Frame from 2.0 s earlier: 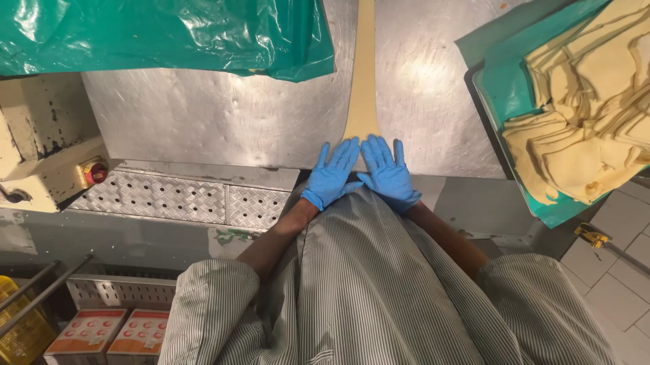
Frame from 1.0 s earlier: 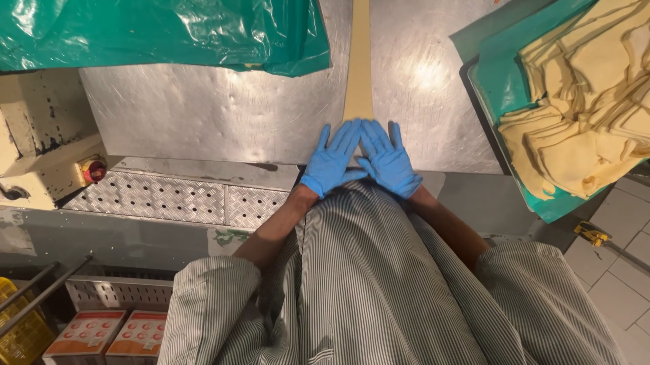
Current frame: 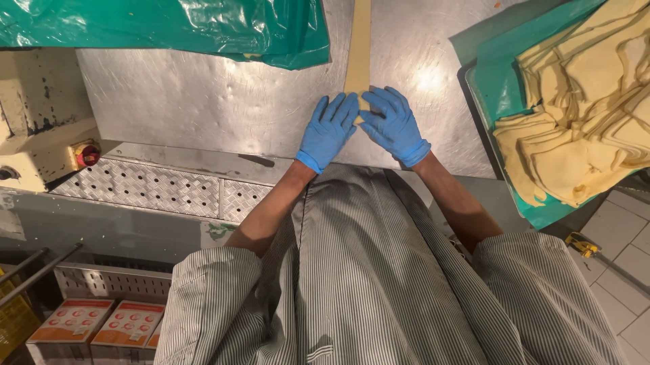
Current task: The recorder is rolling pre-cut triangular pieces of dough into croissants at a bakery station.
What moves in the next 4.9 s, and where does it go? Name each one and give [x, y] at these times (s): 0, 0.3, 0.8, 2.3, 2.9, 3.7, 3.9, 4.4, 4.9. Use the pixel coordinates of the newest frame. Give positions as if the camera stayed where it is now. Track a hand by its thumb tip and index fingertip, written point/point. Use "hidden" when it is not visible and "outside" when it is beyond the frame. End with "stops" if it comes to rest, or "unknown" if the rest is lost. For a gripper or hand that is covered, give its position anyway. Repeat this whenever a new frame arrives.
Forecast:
triangular croissant dough piece: [359, 83] [359, 83] [357, 81] [374, 80] [356, 120] [249, 160] [247, 157] [251, 157] [252, 152]
left hand: [353, 127]/[355, 102] [351, 123]/[358, 101] [350, 115]/[353, 98] [362, 91]/[363, 69] [352, 139]/[356, 110] [231, 167]/[253, 143] [237, 168]/[256, 134] [242, 172]/[260, 136] [236, 170]/[256, 134]
right hand: [361, 126]/[361, 112] [361, 123]/[361, 109] [358, 118]/[359, 102] [381, 101]/[371, 72] [362, 139]/[369, 126] [255, 179]/[289, 170] [254, 178]/[286, 164] [264, 170]/[294, 157] [267, 166]/[296, 158]

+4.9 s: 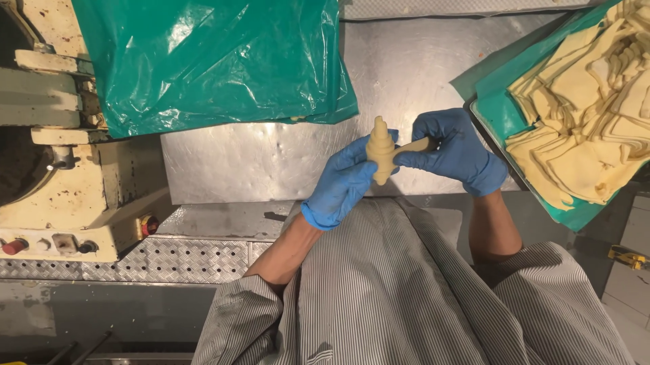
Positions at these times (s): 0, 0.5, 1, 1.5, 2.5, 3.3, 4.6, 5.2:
triangular croissant dough piece: [382, 150] [383, 153] [385, 150] [387, 147] [353, 49] outside hidden hidden
left hand: [372, 166]/[381, 137] [374, 162]/[383, 134] [380, 164]/[388, 138] [380, 162]/[385, 134] [348, 63]/[349, 38] outside [427, 166]/[435, 141] [432, 164]/[438, 139]
right hand: [398, 159]/[420, 149] [401, 158]/[419, 149] [399, 159]/[416, 149] [400, 155]/[417, 149] [361, 31]/outside [450, 19]/[462, 18] outside outside

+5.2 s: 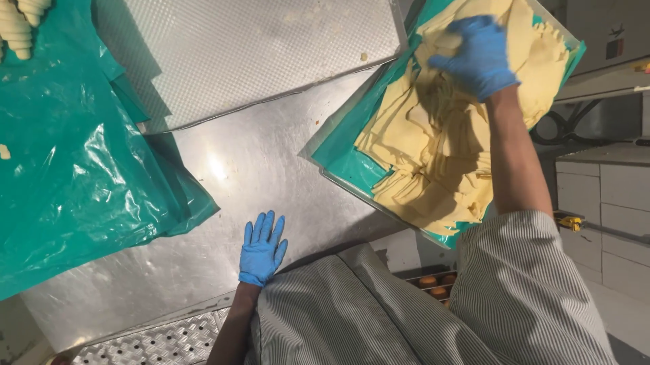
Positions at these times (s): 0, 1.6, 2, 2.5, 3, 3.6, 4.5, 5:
triangular croissant dough piece: [445, 43] hidden [251, 225] [249, 238] [238, 230] [233, 215] [229, 195] [239, 207]
left hand: [285, 242]/[281, 218] [282, 237]/[273, 221] [246, 244]/[263, 229] [238, 265]/[252, 245] [287, 274]/[257, 247] [289, 271]/[257, 242] [288, 266]/[257, 237] [269, 290]/[247, 259]

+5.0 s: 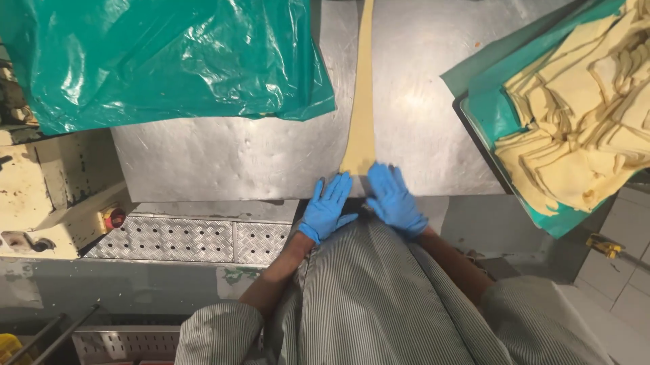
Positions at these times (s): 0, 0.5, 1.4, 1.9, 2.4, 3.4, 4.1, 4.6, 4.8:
triangular croissant dough piece: [362, 122] [358, 118] [356, 117] [356, 116] [358, 118] [356, 121] [358, 156] [360, 202] [358, 216]
left hand: [356, 216]/[348, 177] [358, 210]/[353, 169] [361, 203]/[354, 160] [365, 194]/[356, 154] [351, 160]/[354, 144] [354, 147]/[360, 126] [344, 162]/[345, 137] [359, 219]/[361, 183] [351, 229]/[355, 194]
right hand: [367, 197]/[373, 165] [351, 199]/[361, 167] [354, 189]/[360, 157] [358, 182]/[360, 154] [361, 164]/[360, 150] [358, 154]/[362, 137] [366, 165]/[365, 152] [376, 213]/[386, 199] [373, 225]/[386, 211]

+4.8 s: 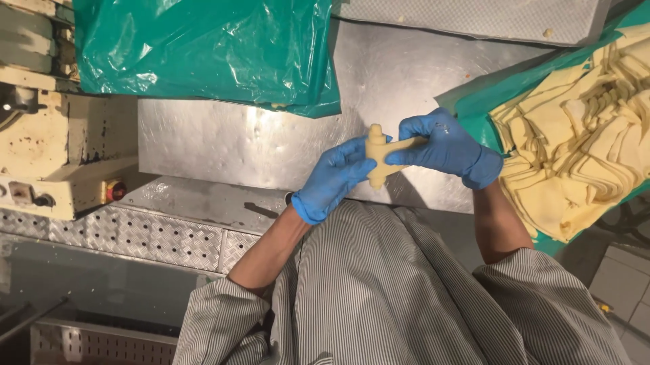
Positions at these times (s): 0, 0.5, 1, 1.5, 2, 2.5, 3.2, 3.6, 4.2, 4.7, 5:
triangular croissant dough piece: [378, 155] [369, 163] [371, 155] [373, 154] [378, 151] [381, 153] [380, 149] [377, 140] [372, 116] outside outside
left hand: [371, 163]/[377, 138] [359, 169]/[367, 143] [360, 167]/[370, 142] [362, 163]/[371, 137] [366, 162]/[375, 136] [368, 162]/[378, 137] [369, 158]/[378, 131] [373, 158]/[377, 127] [363, 130]/[372, 104] outside outside
right hand: [391, 162]/[405, 153] [385, 166]/[398, 154] [386, 164]/[396, 153] [387, 161]/[400, 151] [392, 159]/[404, 150] [392, 158]/[404, 150] [394, 150]/[406, 145] [392, 147]/[401, 142] [382, 106]/[389, 105] outside outside

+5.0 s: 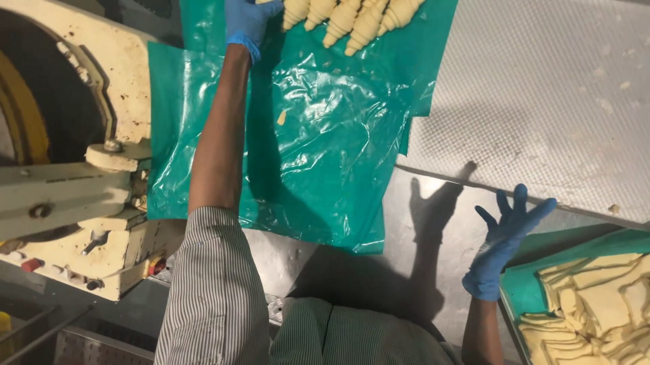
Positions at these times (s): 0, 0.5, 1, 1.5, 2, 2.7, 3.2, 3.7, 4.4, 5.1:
triangular croissant dough piece: hidden hidden hidden hidden hidden outside outside outside [401, 256] [409, 279]
left hand: [279, 1]/outside [263, 68]/[259, 39] [429, 317]/[439, 305] [445, 334]/[452, 310] [452, 338]/[458, 322] [455, 339]/[459, 325] [456, 340]/[462, 326] [478, 361]/[485, 333] [385, 272]/[384, 265] [425, 349]/[417, 309]
right hand: [517, 230]/[551, 203] [498, 273]/[511, 266] outside outside outside outside outside outside [431, 309]/[425, 303] [413, 265]/[401, 258]

